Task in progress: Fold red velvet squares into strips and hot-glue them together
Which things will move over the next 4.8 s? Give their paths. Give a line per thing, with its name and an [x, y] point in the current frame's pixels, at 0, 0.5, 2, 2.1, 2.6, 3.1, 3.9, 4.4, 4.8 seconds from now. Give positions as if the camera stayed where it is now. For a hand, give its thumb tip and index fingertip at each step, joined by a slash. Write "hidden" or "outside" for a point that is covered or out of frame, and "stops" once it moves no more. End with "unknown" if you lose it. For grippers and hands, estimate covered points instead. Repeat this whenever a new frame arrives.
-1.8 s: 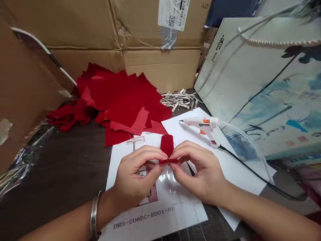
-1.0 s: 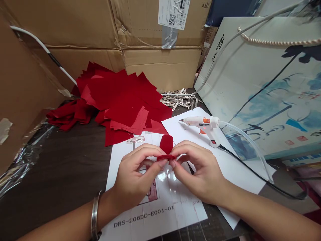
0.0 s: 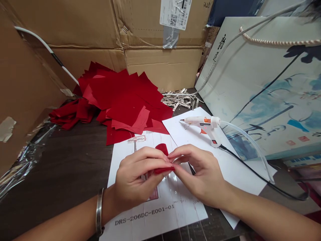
folded red velvet strip: [162, 153] [162, 154] [172, 177] [171, 177] [166, 166] [170, 182] [162, 165] [159, 164] [156, 158]
left hand: [167, 168]/[175, 168] [168, 172]/[176, 171] [159, 156]/[174, 151] [165, 162]/[176, 159] [162, 157]/[162, 164] [166, 164]/[163, 176] [155, 147]/[158, 160] [158, 143]/[165, 149] [153, 140]/[158, 142]
right hand: [172, 165]/[167, 160] [172, 166]/[168, 160] [171, 170]/[160, 144] [171, 170]/[159, 144] [169, 155]/[172, 158] [169, 160]/[173, 169] [161, 170]/[169, 178] [159, 180]/[163, 190] [162, 173]/[160, 178]

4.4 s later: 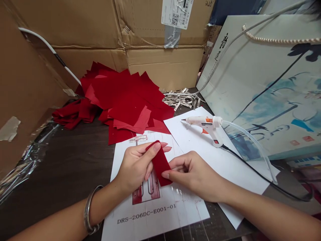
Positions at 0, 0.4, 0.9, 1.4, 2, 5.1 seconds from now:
folded red velvet strip: [160, 163] [158, 158] [159, 148] [159, 148] [161, 165] hidden
left hand: [160, 143]/[166, 148] [155, 140]/[160, 141] [156, 141]/[150, 157] [155, 139]/[147, 157] [158, 145]/[168, 151] [151, 128]/[148, 138]
right hand: [161, 179]/[164, 189] [163, 172]/[162, 177] [166, 159]/[165, 163] [173, 148]/[178, 149] [164, 171]/[166, 178] [168, 144]/[156, 132]

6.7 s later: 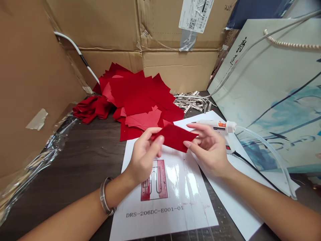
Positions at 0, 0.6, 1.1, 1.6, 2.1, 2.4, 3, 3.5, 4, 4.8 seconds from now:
red velvet square: [175, 137] [173, 144] [179, 141] [179, 141] [180, 143] [179, 149] [175, 151] [176, 152] [177, 154] [182, 156]
left hand: [160, 135]/[165, 134] [161, 132]/[162, 127] [172, 141]/[168, 136] [163, 137]/[164, 142] [174, 143]/[171, 145] [178, 149]/[174, 145] [171, 142]/[166, 138] [173, 144]/[171, 137] [173, 144]/[171, 135] [178, 163]/[181, 151]
right hand: [186, 141]/[188, 125] [198, 132]/[187, 126] [189, 138]/[183, 136] [187, 141]/[182, 141] [180, 153]/[174, 150] [183, 148]/[172, 147] [175, 154]/[171, 147] [174, 158]/[167, 154] [175, 161]/[172, 161] [184, 151]/[182, 141]

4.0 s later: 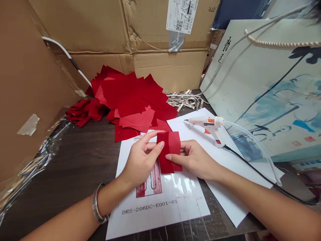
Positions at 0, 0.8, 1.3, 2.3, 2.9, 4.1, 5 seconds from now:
red velvet square: [169, 151] [175, 153] [174, 152] [175, 154] [175, 154] [174, 151] [174, 150]
left hand: [164, 142]/[164, 133] [171, 160]/[174, 148] [170, 160]/[173, 147] [172, 164]/[175, 149] [170, 165]/[174, 147] [171, 165]/[173, 145] [170, 165]/[173, 145]
right hand: [166, 157]/[165, 158] [177, 148]/[175, 139] [177, 147]/[175, 135] [180, 146]/[175, 138] [181, 146]/[174, 141] [183, 162]/[172, 163] [179, 171]/[165, 158]

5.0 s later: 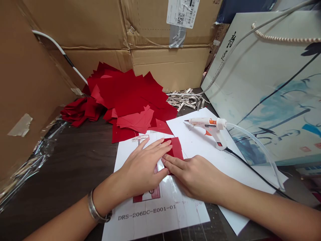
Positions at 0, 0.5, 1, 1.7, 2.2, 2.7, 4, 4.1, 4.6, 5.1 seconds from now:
white hot glue gun: [212, 126] [212, 126] [212, 126] [212, 126] [212, 126] [212, 126] [212, 126] [212, 126] [213, 109] [203, 124]
left hand: [169, 168]/[172, 147] [174, 188]/[173, 146] [168, 162]/[174, 147] [169, 170]/[173, 147] [164, 155]/[173, 145] [166, 152]/[172, 138] [175, 169]/[172, 152] [176, 172]/[171, 152] [177, 175]/[172, 154] [174, 170]/[176, 155]
right hand: [178, 174]/[163, 160] [184, 192]/[166, 181] [182, 199]/[168, 186] [177, 180]/[167, 170] [175, 206]/[166, 172] [179, 202]/[166, 175] [213, 152]/[223, 130] [211, 140]/[217, 126] [204, 117]/[200, 121] [199, 132]/[195, 134]

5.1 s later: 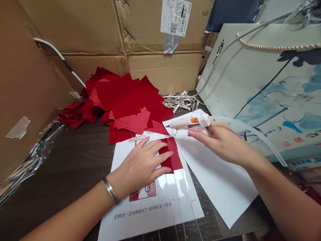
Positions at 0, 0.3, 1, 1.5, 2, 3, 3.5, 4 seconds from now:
white hot glue gun: [195, 123] [194, 124] [192, 128] [190, 129] [190, 129] [198, 136] [195, 147] [195, 147]
left hand: [170, 169]/[172, 155] [166, 167]/[171, 157] [164, 168]/[165, 147] stops
right hand: [191, 131]/[188, 133] [190, 132]/[195, 137] [191, 135]/[198, 141] [189, 135]/[198, 142] [188, 135]/[204, 145] [197, 144]/[209, 148] [198, 154]/[203, 155] [197, 154]/[205, 156]

